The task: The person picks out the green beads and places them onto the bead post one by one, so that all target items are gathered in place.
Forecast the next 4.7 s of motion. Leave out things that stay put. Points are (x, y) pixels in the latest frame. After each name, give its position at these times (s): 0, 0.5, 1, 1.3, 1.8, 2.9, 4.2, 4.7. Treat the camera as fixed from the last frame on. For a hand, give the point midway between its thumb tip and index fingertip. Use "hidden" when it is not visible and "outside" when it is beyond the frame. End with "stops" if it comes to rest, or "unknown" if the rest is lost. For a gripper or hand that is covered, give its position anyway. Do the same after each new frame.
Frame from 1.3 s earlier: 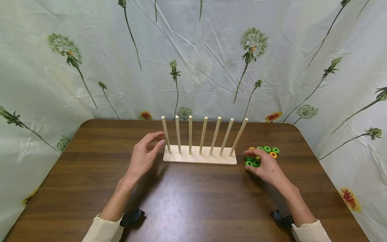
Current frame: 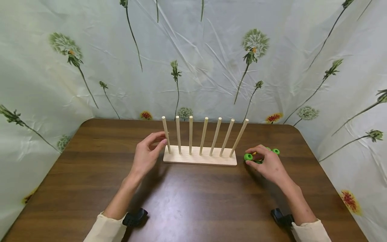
green wooden bead: (249, 157) (251, 145) (254, 135) (256, 130) (259, 122) (231, 155) stops
right hand: (245, 159) (247, 146) (252, 134) (255, 130) (259, 122) (245, 123) (246, 148) (246, 158)

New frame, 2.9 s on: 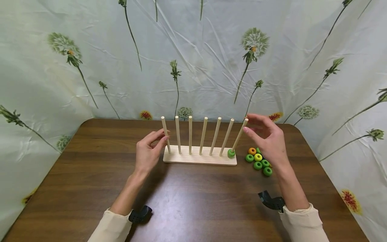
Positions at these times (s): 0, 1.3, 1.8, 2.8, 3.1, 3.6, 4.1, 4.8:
green wooden bead: (249, 158) (249, 158) (249, 158) (249, 158) (249, 160) (248, 160) (249, 161) (253, 146)
right hand: (245, 122) (246, 148) (246, 157) (249, 161) (248, 162) (247, 161) (247, 162) (251, 147)

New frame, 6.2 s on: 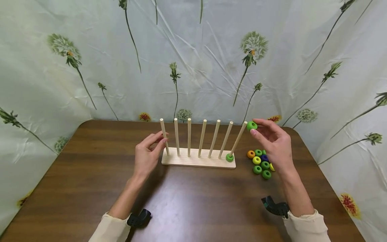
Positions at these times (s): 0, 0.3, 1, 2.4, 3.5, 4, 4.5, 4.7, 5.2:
green wooden bead: (252, 126) (253, 122) (245, 124) (231, 155) stops
green wooden bead: (257, 170) (257, 170) (257, 170) (257, 170) (258, 169) (256, 160) (256, 146) (255, 143) (253, 134)
right hand: (252, 126) (254, 123) (246, 124) (253, 157) (255, 171) (254, 159) (253, 146) (253, 142) (251, 135)

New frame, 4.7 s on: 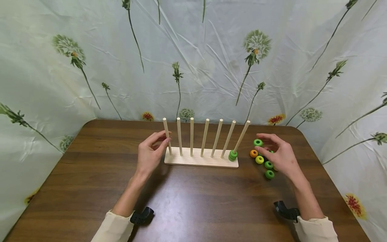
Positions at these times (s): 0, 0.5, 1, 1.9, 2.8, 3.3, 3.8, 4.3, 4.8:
green wooden bead: (258, 143) (255, 134) (258, 124) (248, 123) (234, 151) stops
right hand: (256, 142) (254, 134) (258, 125) (249, 122) (256, 138) (260, 153) (265, 164) (268, 169) (265, 174)

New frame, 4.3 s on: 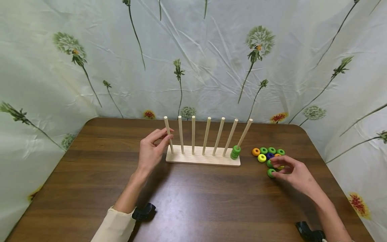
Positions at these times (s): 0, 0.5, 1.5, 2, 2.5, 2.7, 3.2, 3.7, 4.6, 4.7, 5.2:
green wooden bead: (272, 173) (271, 174) (263, 159) (265, 147) (264, 134) (263, 130) (260, 127) (257, 122) (238, 146) stops
right hand: (270, 167) (267, 173) (259, 161) (262, 148) (264, 135) (264, 131) (262, 127) (259, 122) (253, 122) (255, 123) (259, 134)

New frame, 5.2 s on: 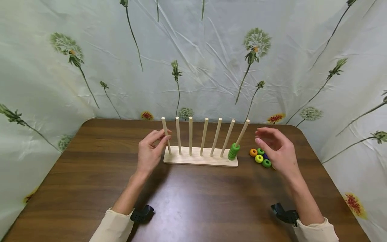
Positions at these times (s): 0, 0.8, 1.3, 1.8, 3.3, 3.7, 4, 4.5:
green wooden bead: (267, 163) (267, 163) (267, 163) (267, 163) (261, 161) (261, 151) (261, 144) (260, 134)
right hand: (256, 135) (263, 151) (261, 158) (264, 162) (260, 162) (259, 152) (259, 144) (259, 134)

